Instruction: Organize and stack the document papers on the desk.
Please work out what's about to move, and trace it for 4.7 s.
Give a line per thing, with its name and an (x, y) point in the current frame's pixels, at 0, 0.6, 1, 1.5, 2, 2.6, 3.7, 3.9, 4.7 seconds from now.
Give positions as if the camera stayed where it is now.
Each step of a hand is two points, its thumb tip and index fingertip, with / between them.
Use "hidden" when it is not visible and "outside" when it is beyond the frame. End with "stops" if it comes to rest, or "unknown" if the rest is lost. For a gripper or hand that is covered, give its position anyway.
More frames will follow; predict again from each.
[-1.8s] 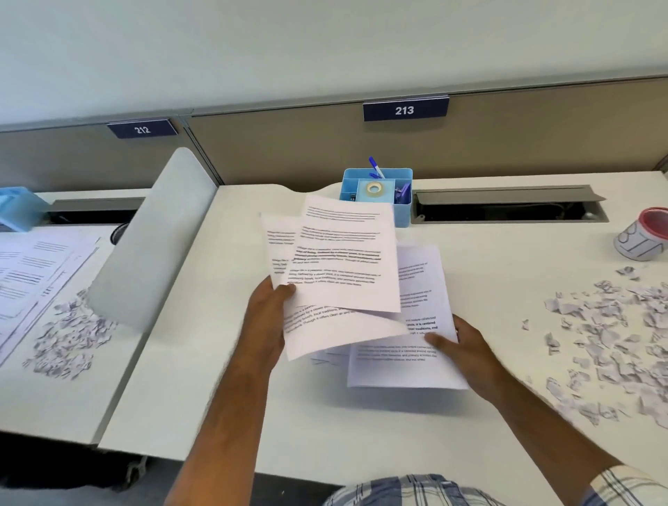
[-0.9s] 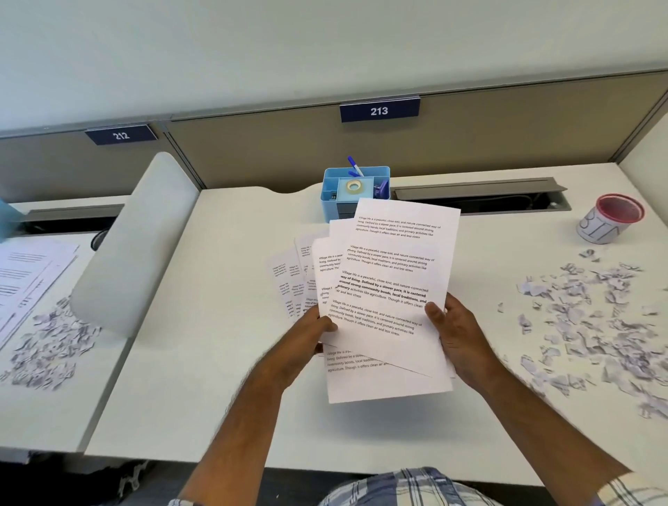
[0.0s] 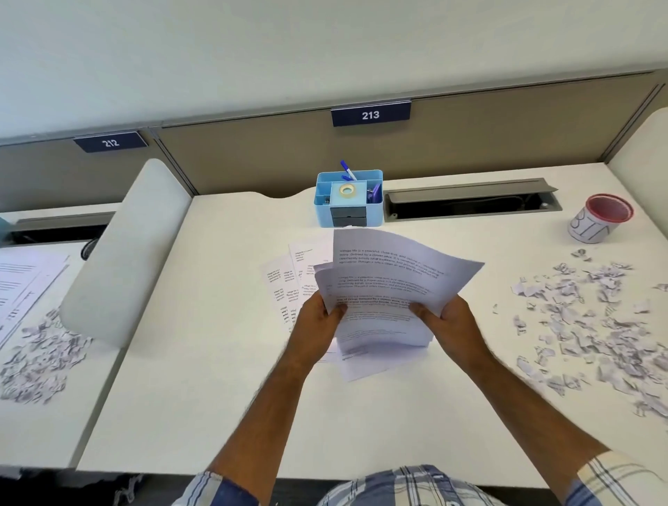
stack of printed papers: (388, 290) (385, 295) (386, 294) (395, 294) (415, 304) (435, 316) (442, 310) (449, 303) (438, 296)
bunch of printed sheets: (360, 357) (360, 357) (360, 357) (360, 357) (360, 357) (365, 302) (360, 295) (347, 293) (381, 302)
left hand: (341, 304)/(348, 288) (347, 297)/(346, 278) (358, 300)/(351, 280) (367, 295)/(363, 283) (373, 303)/(357, 289) (356, 329)/(328, 323) (345, 307)/(332, 299) (335, 303)/(321, 294) (335, 312)/(336, 290)
right hand: (412, 303)/(414, 287) (414, 296)/(422, 276) (410, 298)/(421, 275) (420, 299)/(424, 283) (442, 310)/(443, 296) (457, 320)/(458, 309) (464, 312)/(465, 301) (475, 306)/(474, 297) (432, 308)/(428, 296)

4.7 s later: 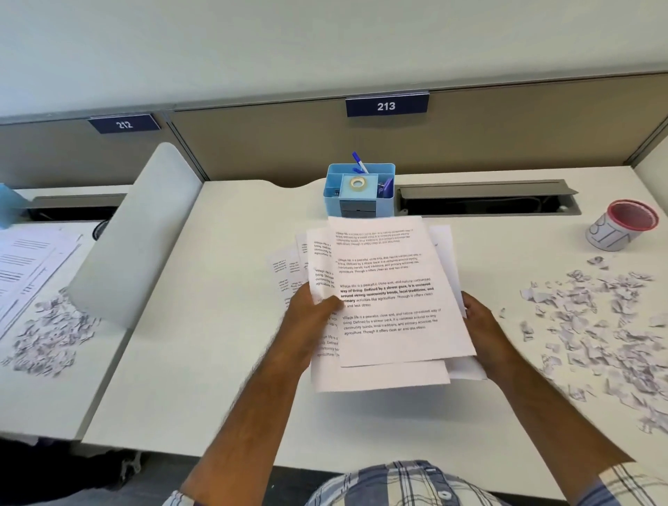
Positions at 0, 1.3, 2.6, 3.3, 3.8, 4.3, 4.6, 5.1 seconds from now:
stack of printed papers: (444, 297) (389, 281) (396, 306) (402, 305) (403, 299) (431, 315) (441, 318) (435, 319)
bunch of printed sheets: hidden hidden (342, 269) (342, 269) (342, 269) (342, 269) (342, 269) (351, 259)
left hand: (337, 307)/(340, 285) (354, 317)/(350, 297) (373, 309)/(367, 285) (375, 309)/(367, 287) (380, 300)/(377, 288) (344, 302)/(338, 291) (322, 318)/(299, 301) (332, 317)/(305, 305)
right hand: (437, 309)/(433, 297) (427, 302)/(427, 284) (421, 303)/(434, 283) (429, 311)/(444, 287) (428, 316)/(435, 294) (452, 320)/(459, 304) (463, 323)/(467, 312) (456, 325)/(461, 313)

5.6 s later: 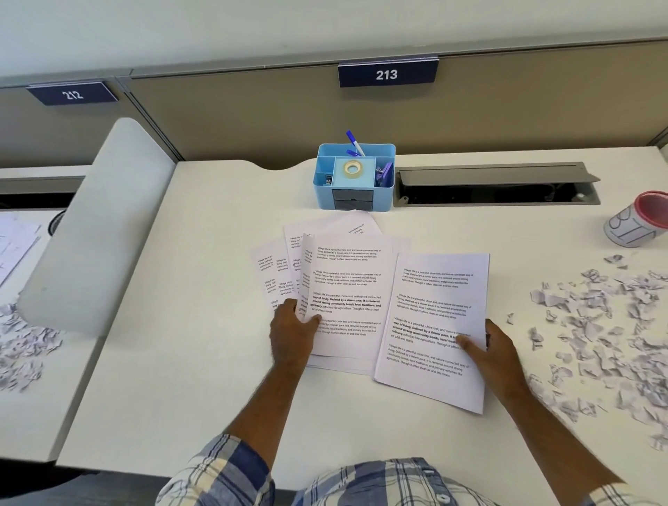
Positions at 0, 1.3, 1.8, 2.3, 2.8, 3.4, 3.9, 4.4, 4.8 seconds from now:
stack of printed papers: (435, 328) (428, 323) (446, 324) (390, 336) (388, 342) (390, 329) (393, 342) (393, 341) (394, 331)
bunch of printed sheets: (347, 296) (311, 351) (336, 430) (366, 437) (380, 448) hidden hidden hidden hidden
left hand: (321, 317)/(304, 311) (297, 320)/(286, 304) (327, 360)/(318, 334) (314, 335)/(306, 329) (342, 343)/(337, 318) (349, 337)/(343, 309) (354, 330)/(340, 297) (359, 320)/(337, 292) (357, 309)/(338, 281)
right hand: (458, 338)/(464, 323) (444, 335)/(446, 315) (454, 321)/(439, 305) (441, 343)/(438, 318) (439, 347)/(431, 319) (428, 344)/(434, 314) (431, 340)/(442, 313) (428, 335)/(445, 317) (424, 329)/(439, 308)

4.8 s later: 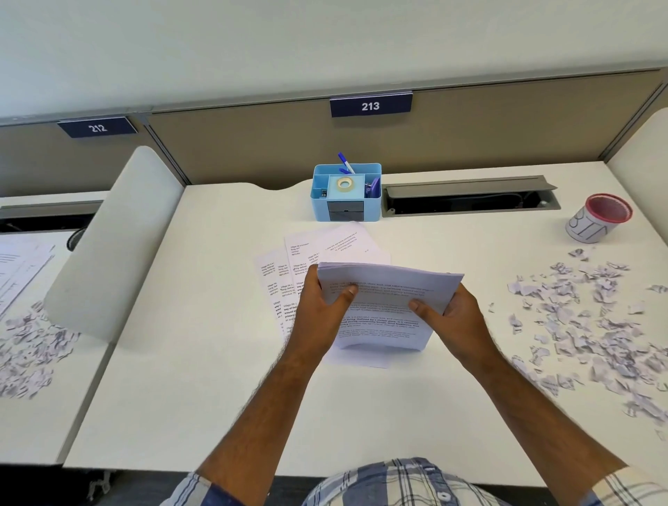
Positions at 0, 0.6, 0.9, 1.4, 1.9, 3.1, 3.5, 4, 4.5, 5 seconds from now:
stack of printed papers: (386, 305) (387, 299) (389, 292) (409, 299) (408, 303) stops
bunch of printed sheets: (350, 271) (350, 271) (350, 271) (350, 271) (350, 271) (354, 263) (357, 265) (360, 263) stops
left hand: (353, 286)/(336, 264) (360, 296)/(352, 282) (367, 290)/(356, 279) (334, 298)/(312, 286) (337, 292)/(315, 289) (348, 285)/(336, 283) (355, 282)/(331, 281) (350, 283)/(333, 281) (353, 277)/(340, 275) (356, 279)/(337, 271)
right hand: (412, 302)/(423, 284) (402, 313)/(407, 297) (408, 311)/(413, 297) (425, 311)/(429, 297) stops

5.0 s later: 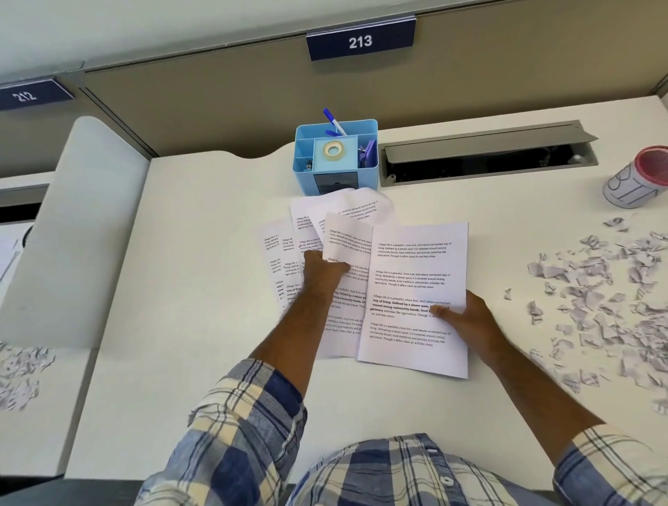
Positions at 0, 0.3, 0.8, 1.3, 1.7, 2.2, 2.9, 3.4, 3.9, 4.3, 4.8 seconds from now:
stack of printed papers: (416, 297) (428, 305) (443, 308) (439, 330) (406, 329) (383, 308) (391, 321) (397, 308) (432, 307) (449, 297) (439, 298)
bunch of printed sheets: (349, 284) (342, 287) (307, 310) (348, 333) (360, 334) hidden hidden hidden hidden hidden hidden
bunch of printed sheets: hidden hidden (323, 271) (323, 271) (323, 271) (323, 271) (323, 271) (323, 271) (323, 271) (323, 271) (335, 262)
left hand: (352, 270)/(330, 259) (333, 278)/(322, 271) (295, 293)/(288, 288) (318, 300)/(317, 289) (327, 311)/(320, 296) (341, 312)/(339, 292) (361, 326)/(347, 300) (367, 310)/(356, 290) (325, 299)/(310, 287) (313, 300)/(295, 293) (331, 291)/(321, 285)
right hand: (431, 309)/(437, 290) (443, 313)/(447, 290) (457, 320)/(461, 295) (421, 341)/(419, 313) (451, 298)/(425, 293) (429, 318)/(420, 306) (426, 329)/(428, 310) (429, 324)/(430, 302) (463, 311)/(464, 293) (477, 300)/(479, 292) (467, 303)/(467, 291)

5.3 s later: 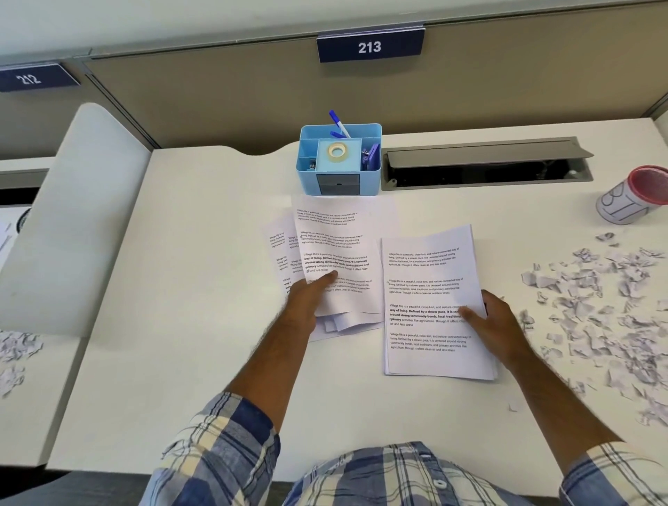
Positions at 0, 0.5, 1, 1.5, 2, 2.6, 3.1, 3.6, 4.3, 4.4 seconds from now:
stack of printed papers: (434, 303) (434, 304) (435, 319) (442, 321) (400, 330) (393, 339) (401, 350) (406, 348) (406, 329) (409, 321)
bunch of printed sheets: (336, 259) (331, 268) (303, 325) (366, 400) (400, 398) hidden hidden hidden hidden hidden
left hand: (338, 276)/(330, 272) (318, 292)/(312, 278) (292, 327)/(282, 307) (347, 363)/(334, 334) (368, 379)/(354, 342) (358, 345)/(350, 323) (373, 339)/(351, 306) (377, 341)/(357, 322) (378, 338)/(366, 314) (380, 329)/(369, 310)
right hand: (461, 308)/(461, 297) (462, 312)/(462, 298) (461, 325)/(459, 308) (445, 327)/(442, 301) (442, 348)/(445, 317) (436, 341)/(439, 314) (435, 340)/(450, 307) (440, 340)/(455, 321) (428, 344)/(435, 321) (428, 338)/(432, 318)

